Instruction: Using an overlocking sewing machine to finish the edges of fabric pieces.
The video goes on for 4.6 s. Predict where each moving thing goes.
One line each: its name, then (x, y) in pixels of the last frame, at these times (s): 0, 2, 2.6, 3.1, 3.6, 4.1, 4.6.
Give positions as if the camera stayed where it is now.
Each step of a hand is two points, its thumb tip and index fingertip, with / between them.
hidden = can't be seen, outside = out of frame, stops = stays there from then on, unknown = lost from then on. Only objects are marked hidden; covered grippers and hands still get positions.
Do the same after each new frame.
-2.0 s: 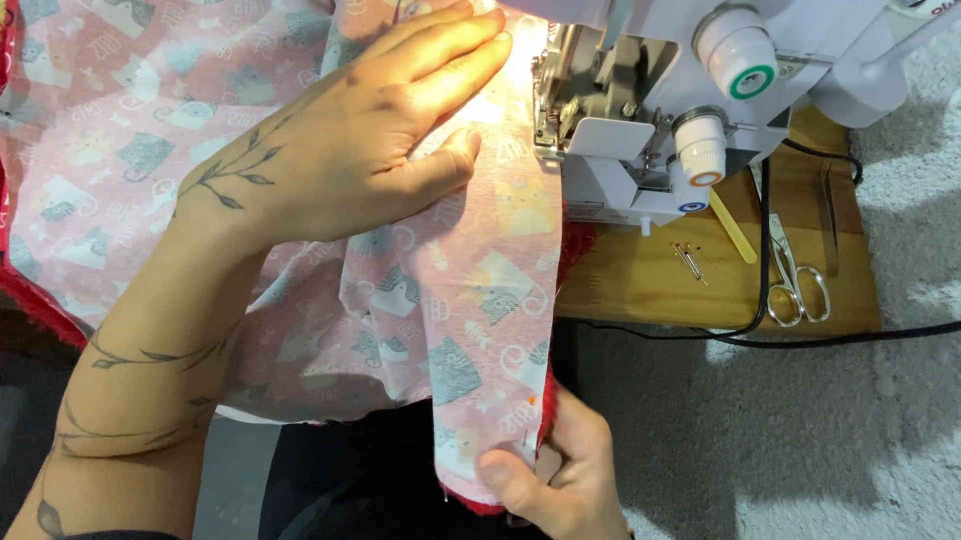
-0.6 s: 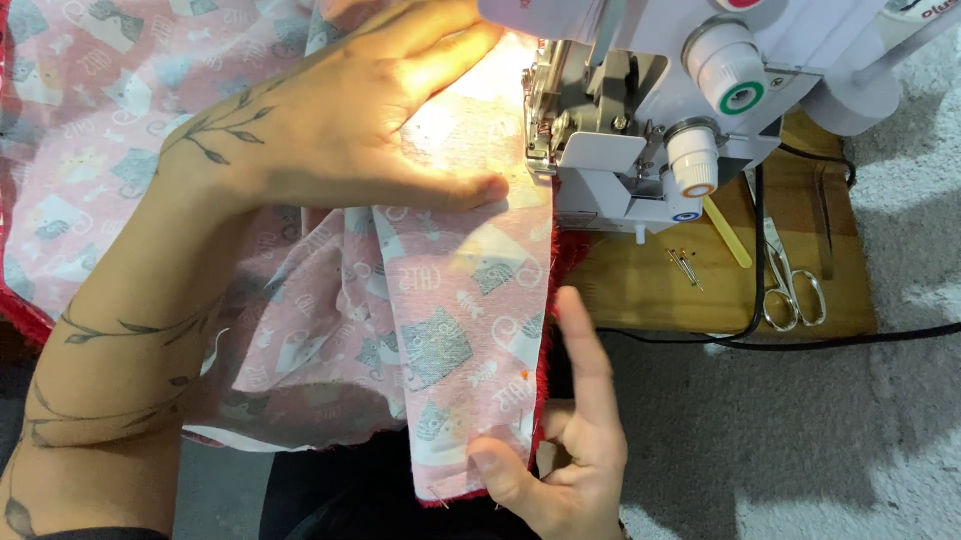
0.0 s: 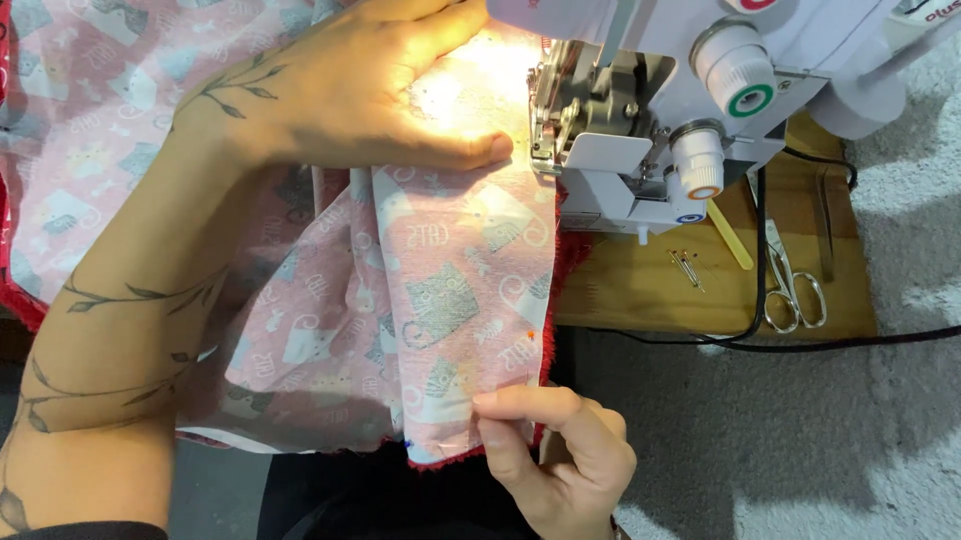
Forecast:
pink cat-print fabric with red fleece lining: (315, 225) hidden (281, 198) (262, 193) (269, 194) (266, 184) (293, 144)
orange-headed sewing pin: (529, 345) (529, 345) (529, 345) hidden hidden hidden (692, 268)
right hand: (484, 418)/(487, 405) (559, 382)/(620, 289) (604, 271)/(607, 260) (559, 223)/(535, 218) (562, 205)/(539, 241) (687, 277)/(677, 266) (696, 310)/(703, 279)

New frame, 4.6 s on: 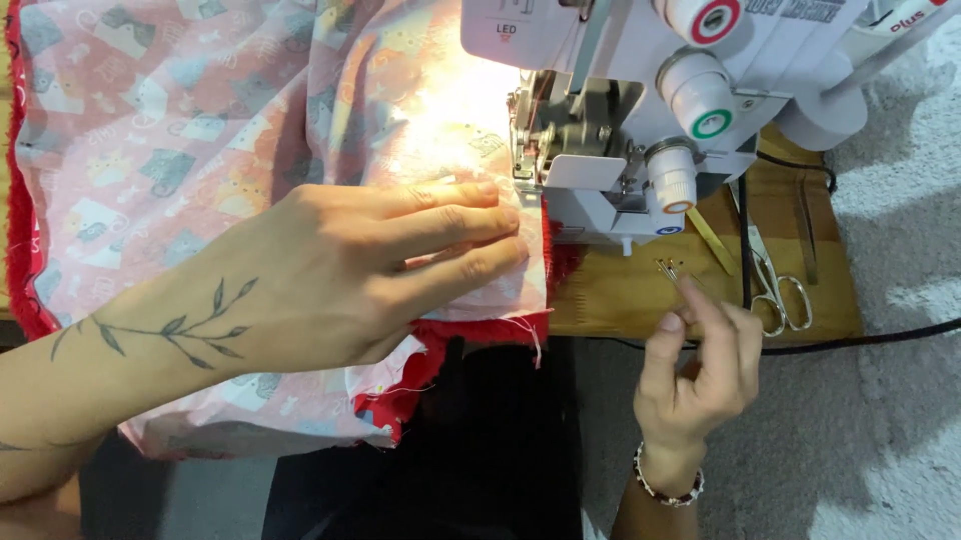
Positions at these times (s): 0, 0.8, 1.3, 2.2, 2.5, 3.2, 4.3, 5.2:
pink cat-print fabric with red fleece lining: (278, 172) (250, 139) (280, 134) (258, 89) (274, 72) (266, 65) (253, 33) (233, 16)
left hand: (431, 252)/(519, 251) (419, 221)/(509, 202) (375, 259)/(466, 236) (449, 291)/(486, 266) (451, 262)/(506, 250) (434, 228)/(500, 217) (420, 156)/(487, 173) (412, 115)/(491, 133)
right hand: (677, 315)/(683, 284) (685, 295)/(694, 289) (713, 286)/(715, 268) (502, 284)/(532, 226) (517, 282)/(531, 257) (503, 331)/(512, 321) (506, 312)/(530, 311) (565, 221)/(606, 226)

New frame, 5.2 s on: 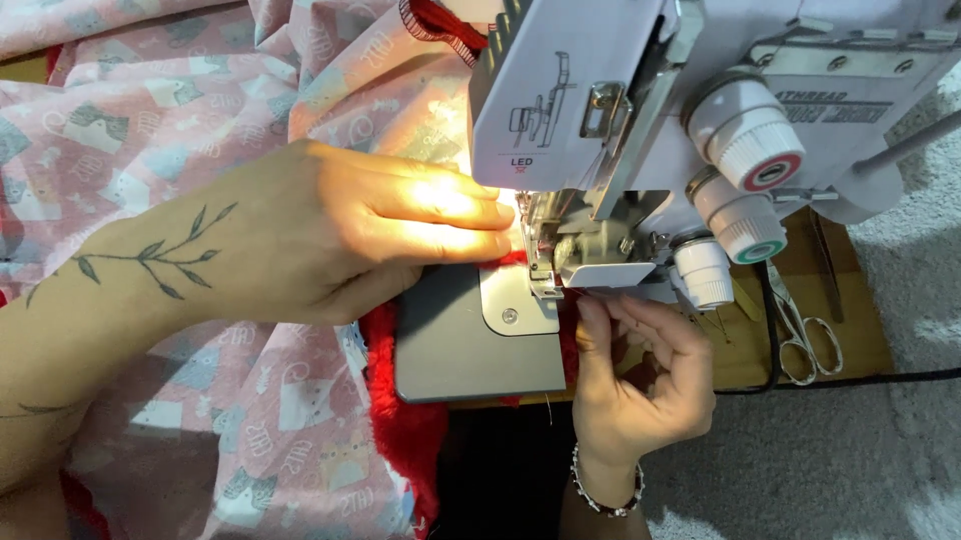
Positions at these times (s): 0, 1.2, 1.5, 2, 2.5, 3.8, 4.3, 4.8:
pink cat-print fabric with red fleece lining: (225, 172) (199, 277) (210, 298) (273, 329) (276, 325) (131, 257) (179, 312) (182, 351)
red fleece scrap: (569, 333) (582, 322) (590, 331) (629, 406) (672, 475) hidden hidden hidden
left hand: (428, 239)/(516, 250) (379, 230)/(421, 183) (364, 209)/(403, 173) (397, 225)/(419, 158) (343, 101)/(378, 106) (412, 295)/(360, 306) (394, 350)/(432, 293) (398, 348)/(396, 268)
right hand: (590, 301)/(635, 305) (542, 367)/(568, 328) (560, 364)/(554, 351) (643, 433)/(636, 428) (706, 480)/(699, 456) outside outside outside/(484, 433)

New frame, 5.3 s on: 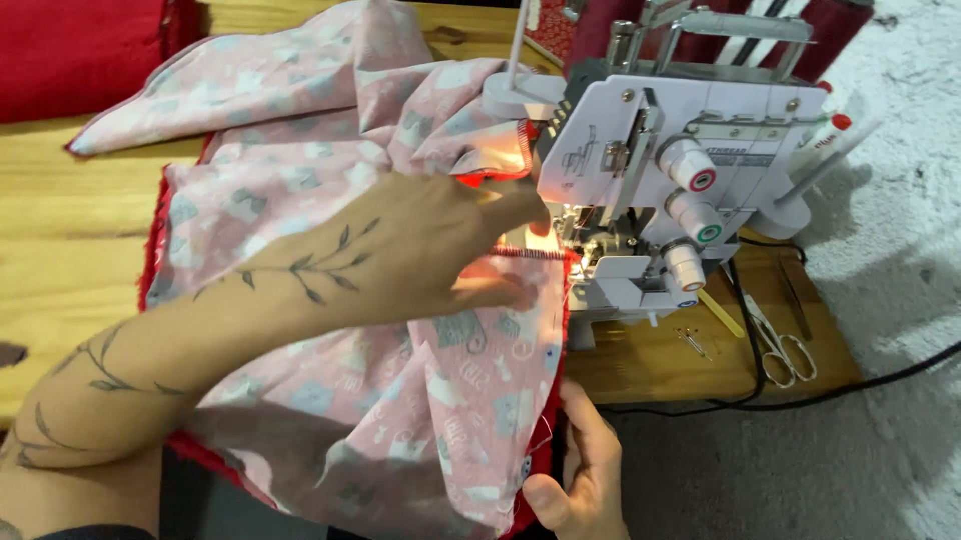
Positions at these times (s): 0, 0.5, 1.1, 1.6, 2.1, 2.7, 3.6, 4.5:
pink cat-print fabric with red fleece lining: (353, 255) (340, 215) (355, 205) (351, 227) (348, 227) (354, 230) (353, 234) (347, 237)
left hand: (532, 301)/(527, 231) (524, 313)/(528, 297) (534, 302)/(547, 286) (550, 319)/(555, 303) (548, 323)/(554, 305) (548, 323)/(554, 306) (546, 326)/(558, 310) (542, 330)/(559, 309)
right hand: (538, 480)/(533, 368) (529, 407)/(513, 384) (544, 423)/(536, 411) (544, 440)/(551, 408) (542, 426)/(530, 403) (541, 423)/(527, 415) (539, 423)/(544, 453) (541, 424)/(528, 412)

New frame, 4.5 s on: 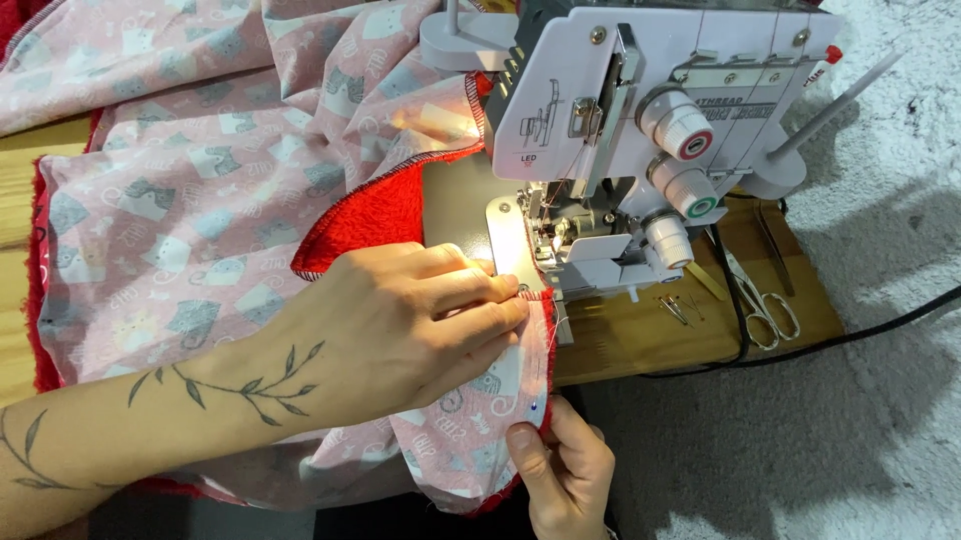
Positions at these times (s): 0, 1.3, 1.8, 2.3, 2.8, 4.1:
pink cat-print fabric with red fleece lining: (263, 240) (263, 245) (260, 245) (270, 247) (283, 324) (308, 473)
left hand: (511, 336)/(529, 309) (515, 333)/(522, 313) (517, 334)/(524, 313) (532, 354)/(539, 297) (551, 337)/(537, 305) (537, 342)/(537, 328)
right hand: (519, 426)/(504, 410) (518, 428)/(508, 425) (528, 431)/(539, 463) (560, 417)/(546, 435) (563, 406)/(549, 395) (540, 511)/(531, 449)

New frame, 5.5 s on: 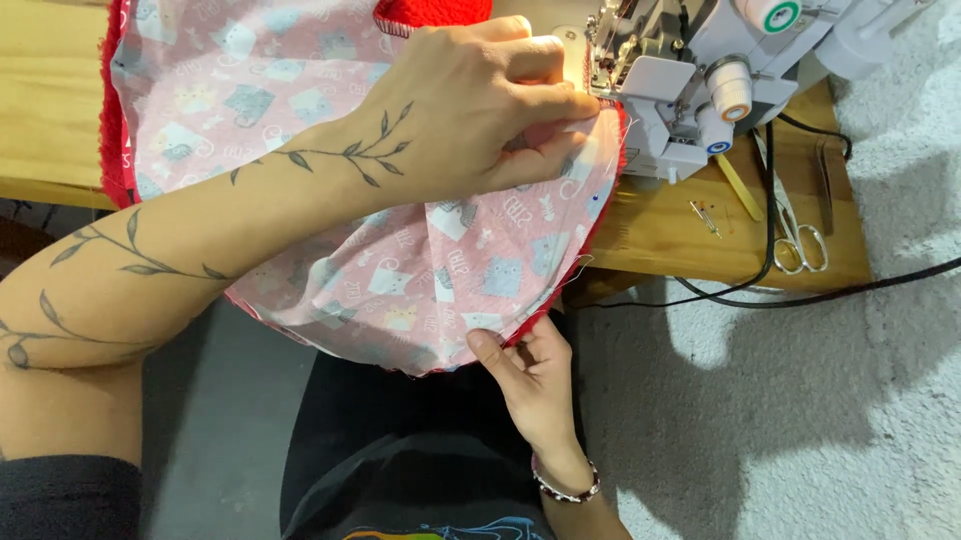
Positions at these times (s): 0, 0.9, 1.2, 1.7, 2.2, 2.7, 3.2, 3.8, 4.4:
pink cat-print fabric with red fleece lining: (338, 195) (345, 55) outside (347, 85) (347, 120) (347, 94) (344, 38) (364, 9) (368, 9)
left hand: (588, 128)/(593, 113) (593, 104)/(567, 93) (590, 101)/(567, 92) (567, 96)/(531, 105) (572, 99)/(532, 104) (571, 106)/(527, 103) (581, 115)/(569, 73) (652, 94)/(632, 89) (649, 126)/(618, 152)
right hand: (475, 340)/(488, 307) (491, 352)/(499, 327) (667, 270)/(639, 251) (636, 300)/(636, 335) (628, 338)/(629, 358) (616, 280)/(621, 304) (644, 218)/(610, 236) (597, 241)/(584, 245) (580, 263)/(622, 267)

